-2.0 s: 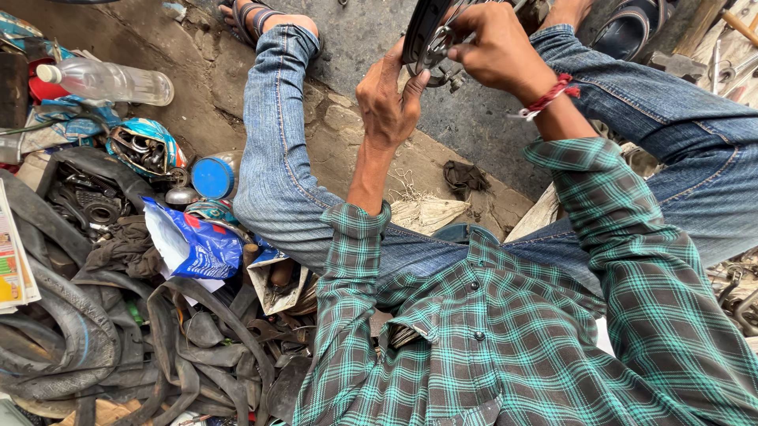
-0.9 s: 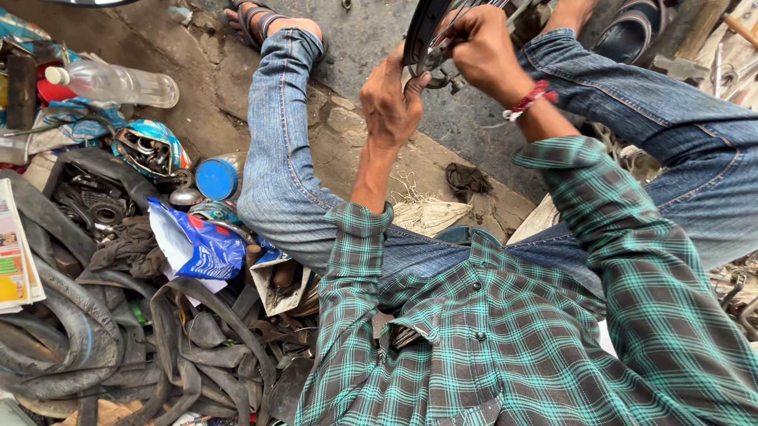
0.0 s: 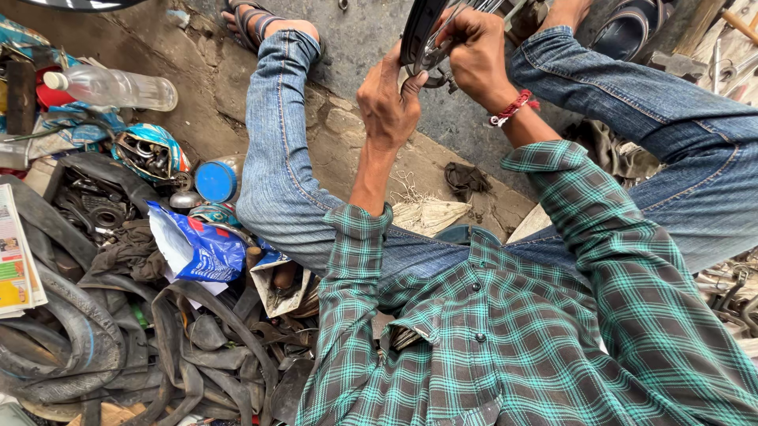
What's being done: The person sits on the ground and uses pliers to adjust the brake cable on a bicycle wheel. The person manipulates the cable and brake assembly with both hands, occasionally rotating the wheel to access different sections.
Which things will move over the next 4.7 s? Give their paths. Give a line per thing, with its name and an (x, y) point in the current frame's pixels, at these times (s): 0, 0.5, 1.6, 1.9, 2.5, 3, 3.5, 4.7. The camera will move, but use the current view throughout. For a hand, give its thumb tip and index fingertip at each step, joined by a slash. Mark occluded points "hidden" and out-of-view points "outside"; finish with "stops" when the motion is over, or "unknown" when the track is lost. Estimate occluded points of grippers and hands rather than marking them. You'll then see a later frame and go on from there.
small silver ring-shaped spoke wrench: (444, 39) (440, 39) (463, 32) (450, 37) (441, 38) (438, 42) (435, 46) (436, 37)
right hand: (453, 41)/(439, 38) (436, 51)/(441, 12) (473, 24)/(475, 14) (455, 29)/(456, 17) (431, 28)/(444, 25) (441, 38)/(454, 22) (424, 29)/(443, 19) (434, 42)/(436, 26)

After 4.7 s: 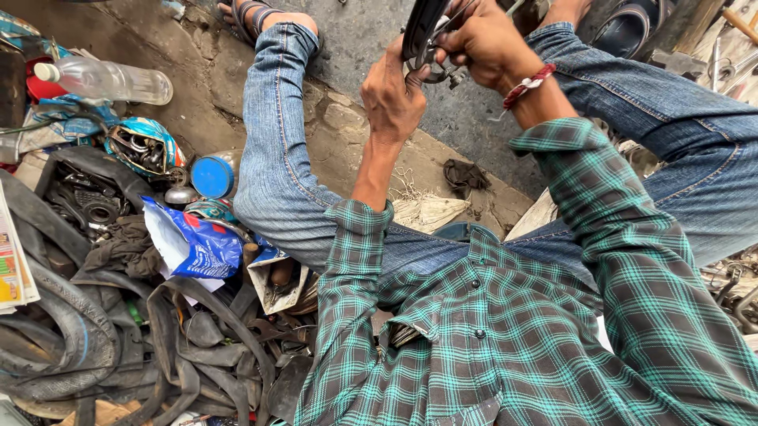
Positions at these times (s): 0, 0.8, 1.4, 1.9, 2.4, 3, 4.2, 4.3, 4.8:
small silver ring-shaped spoke wrench: (439, 32) (441, 31) (443, 30) (459, 24) (446, 28) (441, 34) (444, 35) stops
right hand: (438, 37)/(439, 21) (444, 39)/(439, 27) (444, 38)/(443, 9) (458, 27)/outside (439, 24)/(436, 20) (453, 19)/(448, 7) (442, 45)/(439, 28) (450, 41)/(446, 29) (450, 32)/(464, 10)

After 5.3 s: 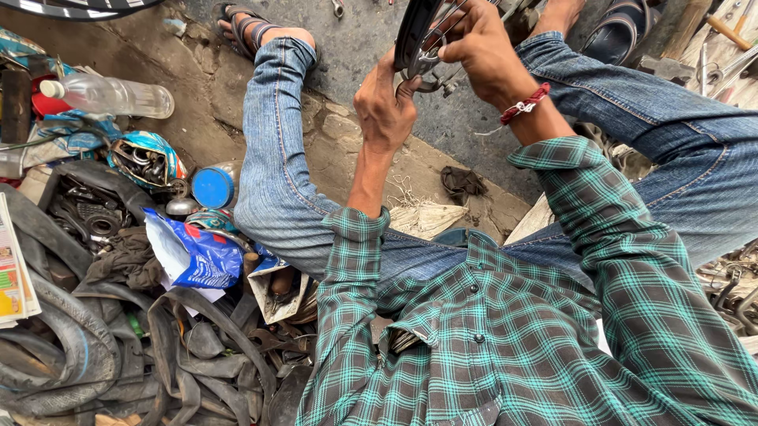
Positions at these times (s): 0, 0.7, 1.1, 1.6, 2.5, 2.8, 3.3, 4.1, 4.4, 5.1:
small silver ring-shaped spoke wrench: (435, 50) (448, 34) (443, 43) (439, 39) (435, 41) (435, 46) (426, 41) (431, 39) (431, 42) (434, 50)
left hand: (423, 73)/(401, 43) (423, 74)/(401, 40) (432, 73)/(407, 35) (434, 72)/(403, 22) (425, 70)/(398, 33) (423, 66)/(401, 37) (423, 68)/(386, 26) (421, 64)/(404, 30) (422, 66)/(404, 31) (434, 73)/(383, 12)
right hand: (440, 54)/(434, 18) (454, 31)/(461, 24) (450, 36)/(446, 22) (443, 40)/(441, 28) (437, 39)/(443, 35) (439, 54)/(440, 43) (435, 43)/(427, 27) (438, 44)/(434, 21) (436, 39)/(436, 35) (436, 46)/(431, 31)

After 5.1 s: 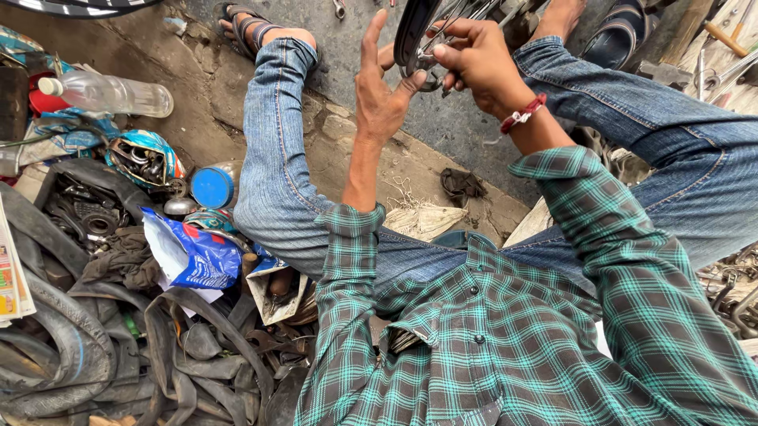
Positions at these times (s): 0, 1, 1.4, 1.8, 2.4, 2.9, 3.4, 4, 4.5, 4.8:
black-rimmed spoked bicycle wheel: (424, 30) (423, 30) (420, 31) (432, 29) (432, 33) (425, 35) (425, 34) (435, 28) (442, 21) (438, 18)
small silver ring-shaped spoke wrench: (434, 51) (429, 42) (427, 45) (441, 46) (456, 55) (438, 43) (432, 49) (436, 50) (446, 51) (445, 49)
left hand: (434, 73)/(383, 13) (425, 60)/(398, 14) (425, 65)/(400, 21) (436, 65)/(402, 17) (425, 72)/(411, 49) (425, 74)/(413, 62) stops
right hand: (436, 47)/(430, 32) (432, 38)/(432, 42) (432, 44)/(435, 36) (440, 52)/(443, 51) (459, 53)/(460, 39) (437, 47)/(439, 25) (428, 42)/(435, 39) (445, 54)/(438, 37) (461, 55)/(440, 41) (460, 43)/(450, 19)

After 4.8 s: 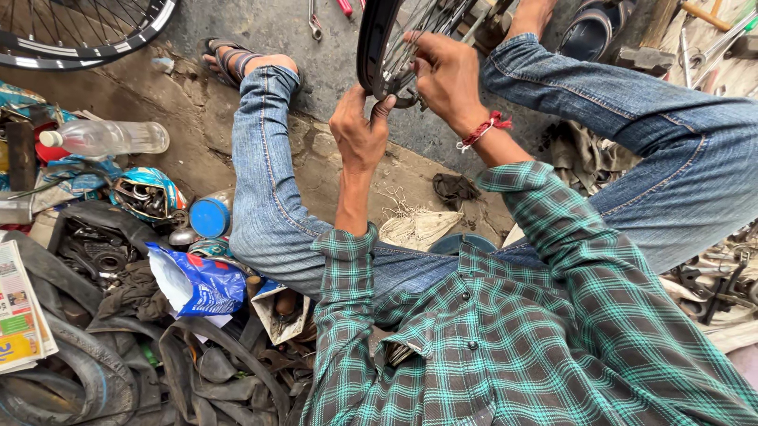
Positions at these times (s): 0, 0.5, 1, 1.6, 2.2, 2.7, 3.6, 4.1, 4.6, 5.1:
black-rimmed spoked bicycle wheel: (397, 39) (391, 48) (397, 48) (396, 47) (390, 50) (389, 54) (393, 46) (394, 45) (393, 47) (388, 47)
right hand: (423, 58)/(410, 37) (411, 69)/(399, 51) (407, 65)/(406, 59) (411, 62)/(402, 66) (421, 56)/(419, 41) (410, 53)/(408, 43) (402, 72)/(391, 36) (393, 68)/(406, 42) (399, 70)/(399, 30) (404, 68)/(410, 47)

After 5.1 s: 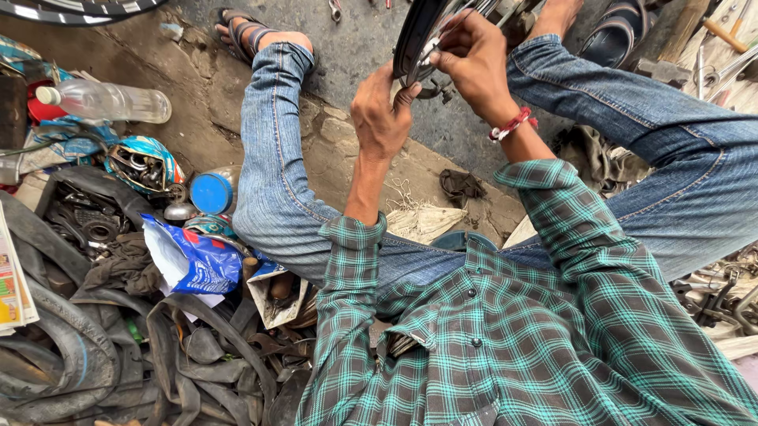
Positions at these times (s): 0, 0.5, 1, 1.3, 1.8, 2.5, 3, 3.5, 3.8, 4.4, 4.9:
small silver ring-shaped spoke wrench: (431, 52) (452, 35) (432, 44) (428, 52) (430, 58) (428, 57) (429, 54) (436, 53) (437, 58) (426, 58) (424, 54)
right hand: (434, 58)/(443, 37) (457, 41)/(466, 29) (431, 39)/(426, 41) (421, 34)/(430, 51) (440, 57)/(430, 35) (436, 60)/(421, 47) (424, 56)/(430, 38) (454, 61)/(447, 32) (438, 60)/(442, 43) (424, 32)/(423, 32) (425, 36)/(426, 37)

